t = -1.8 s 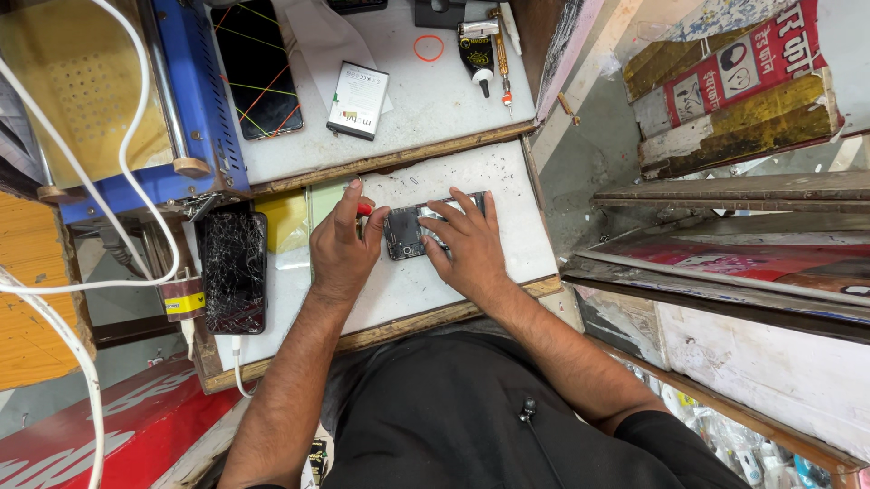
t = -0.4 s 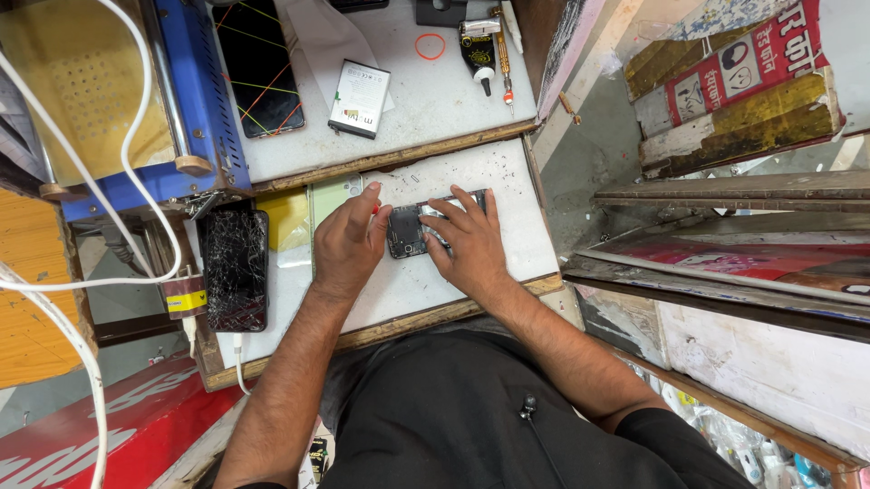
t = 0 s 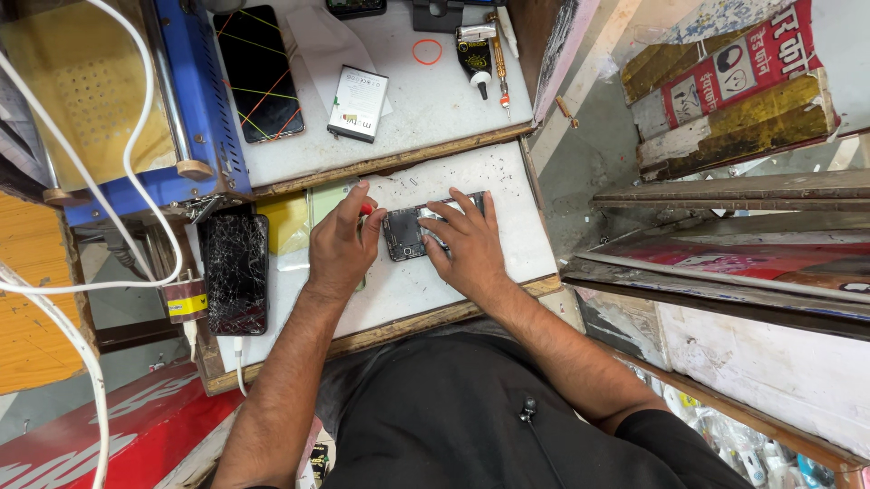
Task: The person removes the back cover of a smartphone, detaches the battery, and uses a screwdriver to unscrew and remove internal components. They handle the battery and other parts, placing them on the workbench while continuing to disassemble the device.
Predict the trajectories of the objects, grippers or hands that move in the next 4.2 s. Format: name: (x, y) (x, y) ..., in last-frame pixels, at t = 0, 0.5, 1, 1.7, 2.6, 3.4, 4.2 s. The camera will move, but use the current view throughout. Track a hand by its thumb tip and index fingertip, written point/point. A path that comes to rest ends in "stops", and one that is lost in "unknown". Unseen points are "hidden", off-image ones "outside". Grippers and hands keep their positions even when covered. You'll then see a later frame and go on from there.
left hand: (390, 205)/(368, 171) (393, 204)/(369, 171) (382, 196)/(341, 160) (398, 206)/(391, 172) (378, 213)/(385, 184) (384, 216)/(394, 188) (381, 211)/(386, 183)
right hand: (428, 241)/(422, 223) (426, 240)/(420, 222) (425, 240)/(419, 222) (423, 243)/(396, 222) (424, 248)/(396, 227) (418, 247)/(394, 224) (401, 270)/(397, 224)

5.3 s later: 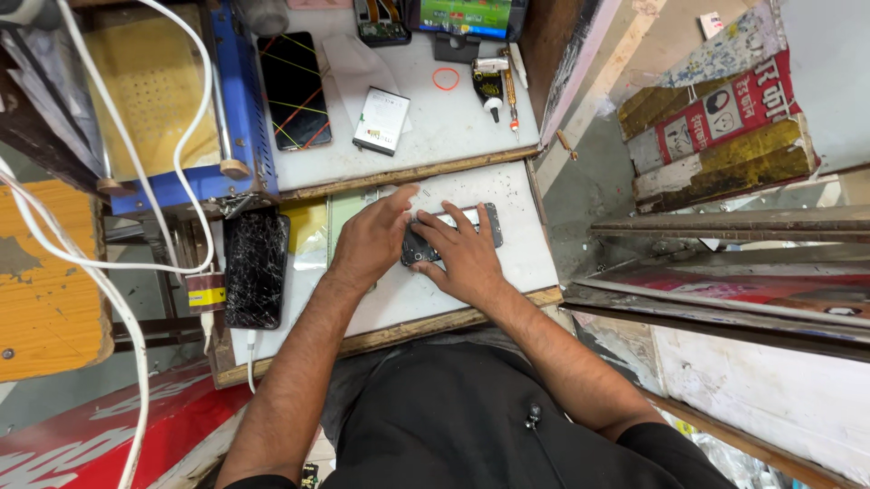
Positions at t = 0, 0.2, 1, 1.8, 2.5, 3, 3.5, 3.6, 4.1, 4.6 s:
red-handled screwdriver: (406, 217) (357, 215) (320, 260) (364, 220) (365, 221) (364, 221) (374, 223) (375, 226) (401, 237) hidden
left hand: (408, 215)/(415, 184) (371, 215)/(348, 177) (339, 255)/(291, 225) (385, 212)/(337, 180) (385, 214)/(341, 179) (384, 214)/(340, 179) (394, 219)/(358, 185) (397, 223)/(365, 190) (404, 236)/(400, 209) (405, 237)/(406, 208)
right hand: (417, 271)/(417, 227) (414, 268)/(416, 227) (444, 235)/(429, 219) stops

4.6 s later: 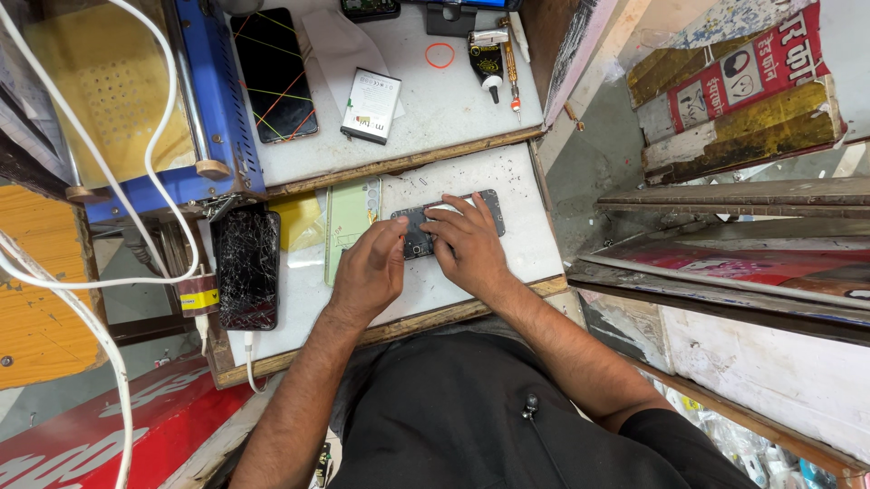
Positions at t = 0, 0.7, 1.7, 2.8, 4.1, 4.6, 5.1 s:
red-handled screwdriver: hidden hidden hidden hidden hidden (351, 234) (302, 260)
left hand: (402, 241)/(401, 215) (407, 247)/(419, 214) (396, 245)/(408, 218) (383, 248)/(397, 214) (388, 254)/(394, 223) (364, 241)/(345, 211) (319, 261)/(276, 229)
right hand: (440, 236)/(423, 226) (439, 241)/(422, 228) (431, 238)/(417, 227) (419, 244)/(405, 216) (387, 242)/(374, 197) (404, 244)/(399, 213) (439, 253)/(426, 246)

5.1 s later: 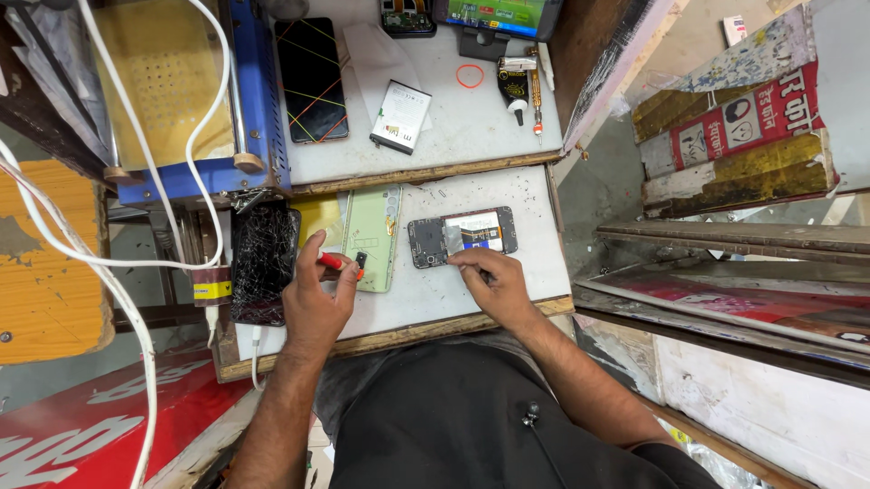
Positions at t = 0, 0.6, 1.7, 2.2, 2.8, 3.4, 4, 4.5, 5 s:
red-handled screwdriver: (340, 264) (332, 262) (422, 266) (416, 240) (431, 213) hidden hidden hidden (442, 216)
left hand: (354, 266)/(321, 233) (349, 262)/(309, 231) (438, 271)/(408, 238) (436, 243)/(415, 218) (449, 216)/(435, 182) (448, 222)/(464, 193) (451, 225)/(466, 200) (447, 223)/(464, 197) (443, 221)/(461, 195)
right hand: (466, 268)/(454, 260) (459, 269)/(449, 260) (445, 283)/(447, 274) (447, 274)/(449, 250) (449, 267)/(447, 256) (447, 278)/(440, 264) unknown

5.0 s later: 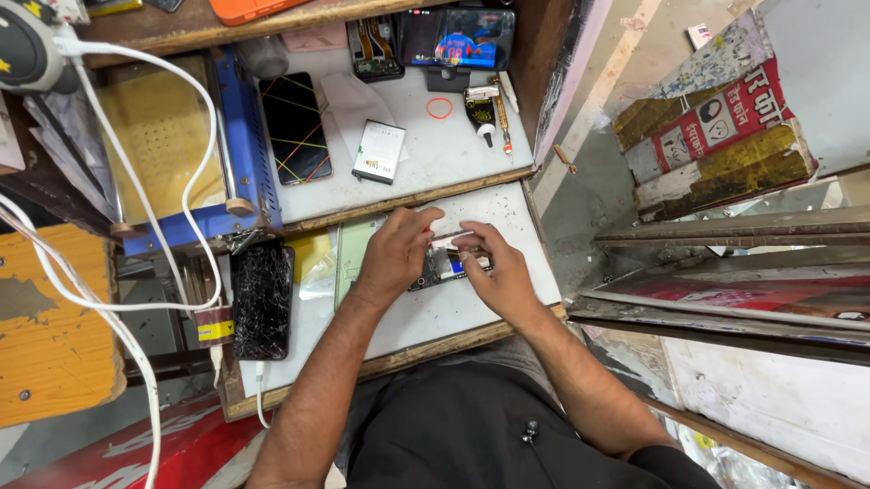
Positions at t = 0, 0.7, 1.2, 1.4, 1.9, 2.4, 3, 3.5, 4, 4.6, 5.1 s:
red-handled screwdriver: (427, 235) hidden hidden hidden hidden (341, 280) (344, 283) (395, 243) stops
left hand: (429, 240)/(443, 213) (429, 250)/(446, 209) (434, 254)/(449, 216) (434, 255)/(450, 214) (429, 246)/(439, 213) (356, 284)/(323, 251) (362, 285)/(321, 254) (417, 239)/(372, 208) (420, 229)/(375, 198) stops
right hand: (464, 254)/(463, 225) (430, 232)/(434, 187) (438, 236)/(435, 187) (437, 234)/(435, 186) (439, 243)/(442, 195) (472, 261)/(460, 258) (468, 262)/(456, 258) (456, 269)/(447, 261) (456, 278)/(440, 272) stops

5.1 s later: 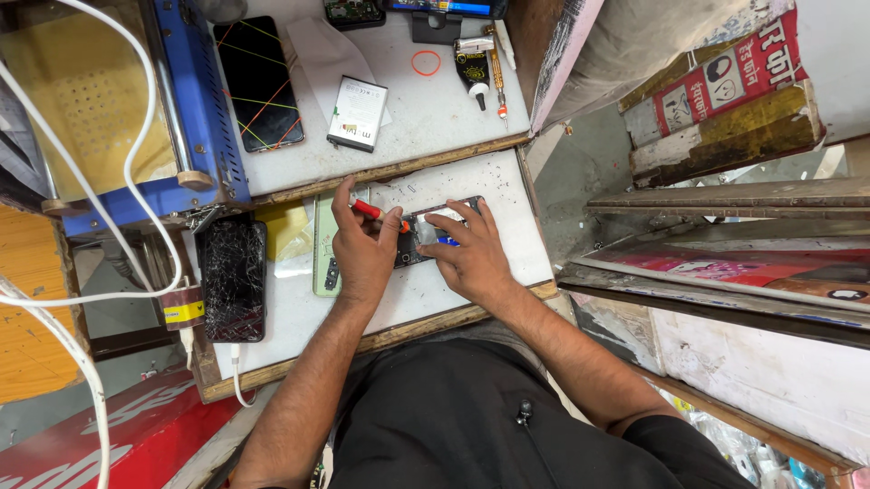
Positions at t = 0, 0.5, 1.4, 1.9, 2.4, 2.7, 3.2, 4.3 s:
red-handled screwdriver: (378, 215) (377, 215) (400, 222) (414, 226) (410, 223) hidden hidden hidden
left hand: (401, 207)/(352, 173) (402, 208)/(354, 172) (420, 235)/(431, 210) (415, 230)/(428, 203) (415, 233)/(428, 202) (409, 240)/(434, 205) (421, 247)/(441, 207) (424, 247)/(438, 217)
right hand: (441, 258)/(422, 254) (440, 256)/(421, 252) (446, 250)/(430, 247) (452, 246)/(436, 244) (451, 243)/(435, 235) (439, 235)/(441, 186) (428, 231)/(424, 181) (427, 235)/(416, 189)

